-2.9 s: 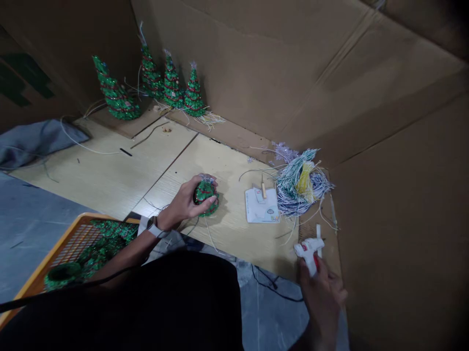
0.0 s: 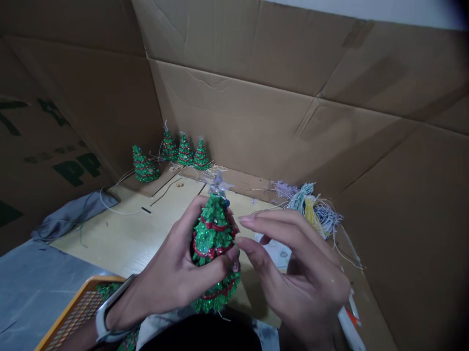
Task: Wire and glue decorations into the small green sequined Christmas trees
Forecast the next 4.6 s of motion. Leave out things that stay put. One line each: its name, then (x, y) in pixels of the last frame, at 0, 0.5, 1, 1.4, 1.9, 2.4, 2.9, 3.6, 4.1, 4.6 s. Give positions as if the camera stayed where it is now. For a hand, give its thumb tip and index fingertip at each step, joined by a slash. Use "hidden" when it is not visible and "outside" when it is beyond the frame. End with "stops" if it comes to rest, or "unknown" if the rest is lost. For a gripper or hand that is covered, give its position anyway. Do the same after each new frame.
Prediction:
small green Christmas tree with star: (215, 249) (215, 245) (215, 248) (216, 247) (220, 249) (223, 247) (228, 242) stops
left hand: (235, 250)/(231, 220) (230, 254)/(228, 221) (228, 256)/(226, 229) (226, 250)/(226, 228) (230, 255)/(229, 234) (233, 256)/(232, 234) (234, 253)/(237, 226) (233, 250)/(234, 231) (233, 250)/(233, 236) (235, 253)/(233, 240)
right hand: (243, 237)/(242, 226) (243, 232)/(229, 225) (248, 238)/(227, 230) (240, 242)/(225, 234) (255, 238)/(237, 237) (255, 242)/(240, 239) (263, 241)/(244, 236) (261, 237)/(242, 233) (260, 238)/(240, 233) (264, 241)/(243, 236)

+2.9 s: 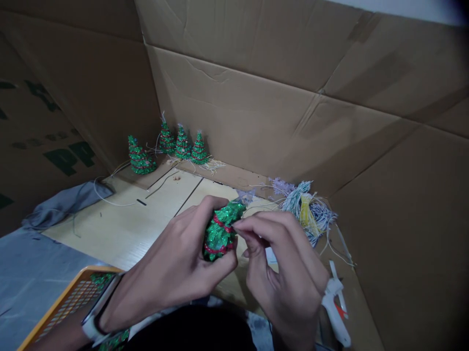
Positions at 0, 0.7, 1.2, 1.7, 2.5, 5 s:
small green Christmas tree with star: (221, 234) (220, 231) (220, 232) (222, 233) (224, 233) (223, 267)
left hand: (227, 245)/(231, 219) (225, 243)/(228, 223) (225, 242)/(226, 228) (228, 245)/(226, 232) (230, 245)/(226, 233) (243, 283)/(243, 247)
right hand: (255, 233)/(236, 227) (254, 229)/(234, 225) (252, 230)/(232, 224) (257, 234)/(236, 228) (253, 234)/(236, 224) (258, 262)/(243, 249)

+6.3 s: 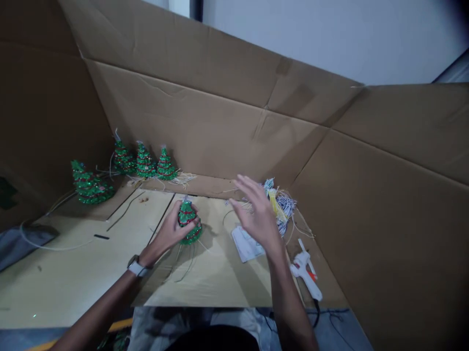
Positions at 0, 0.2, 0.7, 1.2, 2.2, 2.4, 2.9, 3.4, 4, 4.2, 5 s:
left hand: (198, 218)/(194, 209) (198, 217)/(195, 206) (195, 215)/(191, 201) (163, 210)/(164, 190) (188, 193)/(187, 193) (189, 183)/(190, 187) (191, 172)/(191, 174) (151, 177)/(142, 183) (137, 188)/(131, 188) (137, 189)/(131, 184) (181, 203)/(181, 192)
right hand: (234, 199)/(232, 180) (218, 207)/(210, 190) (202, 210)/(189, 197) (178, 240)/(163, 229) (217, 201)/(203, 201) (236, 213)/(227, 211) (274, 205)/(270, 187) (243, 218)/(241, 199) (213, 238)/(212, 207) (209, 241)/(207, 210) (173, 252)/(165, 227)

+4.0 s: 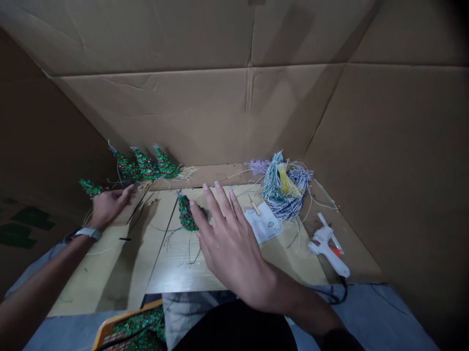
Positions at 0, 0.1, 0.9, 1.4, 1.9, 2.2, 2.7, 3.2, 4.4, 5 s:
left hand: (138, 194)/(135, 194) (138, 195)/(134, 191) (136, 210)/(140, 196) (169, 255)/(180, 249) (195, 204)/(197, 206) (124, 157)/(126, 158) (85, 176)/(114, 184) (41, 185)/(108, 176) (68, 202)/(75, 194) (87, 184)/(97, 191)
right hand: (202, 234)/(194, 203) (196, 238)/(186, 207) (152, 258)/(142, 234) (156, 272)/(145, 254) (202, 260)/(193, 240) (251, 239)/(244, 222) (254, 230)/(245, 222) (202, 213)/(191, 213) (173, 146)/(172, 138) (149, 160)/(137, 155)

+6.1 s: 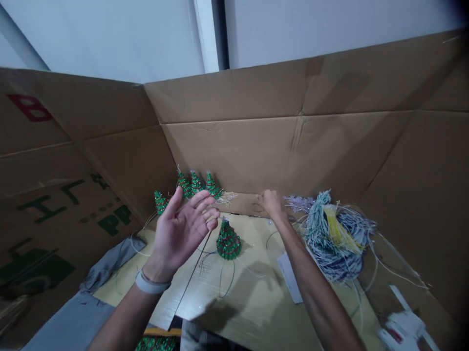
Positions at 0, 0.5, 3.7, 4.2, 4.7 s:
right hand: (253, 189)/(255, 189) (216, 203)/(210, 194) (133, 119)/(105, 122) unknown

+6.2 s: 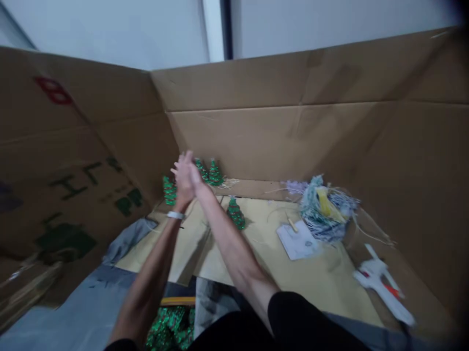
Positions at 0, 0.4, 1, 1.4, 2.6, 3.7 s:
left hand: (194, 164)/(194, 158) (188, 189)/(196, 188) (234, 213)/(231, 200) (236, 219)/(231, 201) (236, 213)/(232, 194) (238, 218)/(234, 203)
right hand: (178, 155)/(167, 155) (243, 173)/(229, 163) (280, 215)/(270, 213) (261, 214)/(252, 215) (259, 220)/(250, 222) (271, 223)/(263, 224)

